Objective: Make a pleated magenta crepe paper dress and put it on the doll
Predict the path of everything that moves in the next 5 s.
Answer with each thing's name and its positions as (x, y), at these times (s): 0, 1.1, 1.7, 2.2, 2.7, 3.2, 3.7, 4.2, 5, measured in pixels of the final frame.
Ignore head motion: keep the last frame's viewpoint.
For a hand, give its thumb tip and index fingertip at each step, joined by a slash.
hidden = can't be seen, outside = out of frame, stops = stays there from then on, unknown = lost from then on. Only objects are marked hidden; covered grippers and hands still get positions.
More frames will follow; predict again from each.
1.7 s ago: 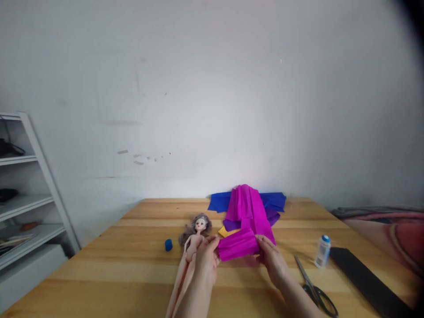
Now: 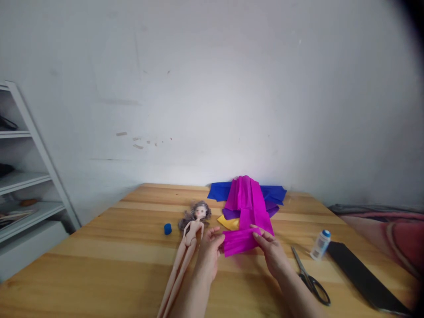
left hand: (226, 235)/(218, 229) (225, 239)/(219, 234) (230, 239)/(228, 233) (233, 240)/(231, 236) (227, 239)/(226, 236) (225, 238)/(224, 236) (224, 239)/(223, 237) (223, 239)/(222, 240) (230, 245)/(231, 233)
right hand: (255, 234)/(252, 230) (257, 232)/(255, 228) (257, 233)/(254, 228) (255, 234)/(253, 231) (258, 234)/(254, 232) (254, 244)/(252, 239) (253, 238)/(252, 238) (253, 237)/(251, 235) (256, 234)/(259, 239)

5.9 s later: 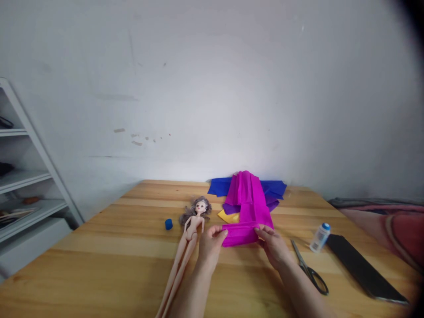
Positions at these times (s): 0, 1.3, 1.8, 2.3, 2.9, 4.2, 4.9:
folded magenta crepe paper piece: (240, 234) (238, 233) (238, 233) (242, 245) (253, 265) (249, 263) (247, 261)
right hand: (255, 229)/(258, 233) (255, 230)/(255, 232) (256, 230)/(256, 233) (261, 250)/(259, 250) (284, 290)/(274, 286) (253, 284)/(243, 275) (243, 277)/(235, 273)

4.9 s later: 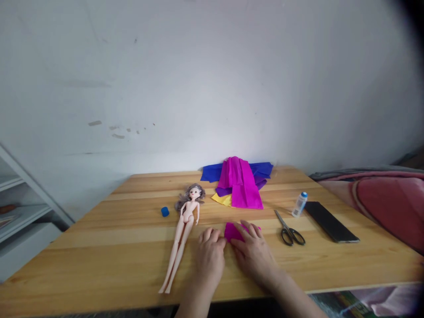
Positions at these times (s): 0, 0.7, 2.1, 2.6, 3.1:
folded magenta crepe paper piece: (238, 232) (239, 233) (231, 231) (228, 230) (216, 231)
left hand: (222, 243)/(227, 242) (224, 244)/(228, 243) (210, 215)/(213, 215) (208, 214)/(206, 209) unknown
right hand: (236, 244)/(229, 243) (242, 250)/(234, 243) (259, 234)/(258, 239) (234, 211)/(231, 208) (225, 208)/(221, 210)

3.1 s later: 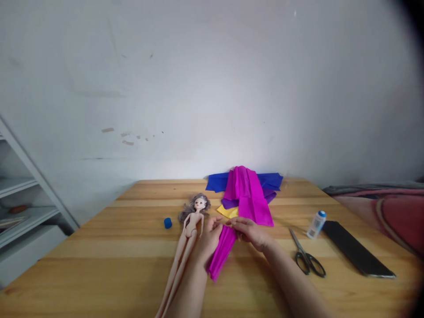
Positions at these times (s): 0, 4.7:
right hand: (232, 223)/(228, 225) (250, 238)/(247, 234)

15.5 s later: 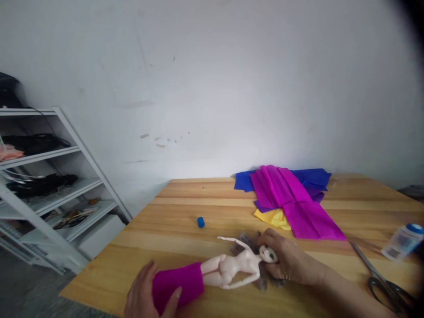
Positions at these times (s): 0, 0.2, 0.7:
folded magenta crepe paper piece: (178, 285) (184, 284) (189, 279)
left hand: (173, 285)/(154, 263) (183, 304)/(182, 257) (185, 295)/(191, 257)

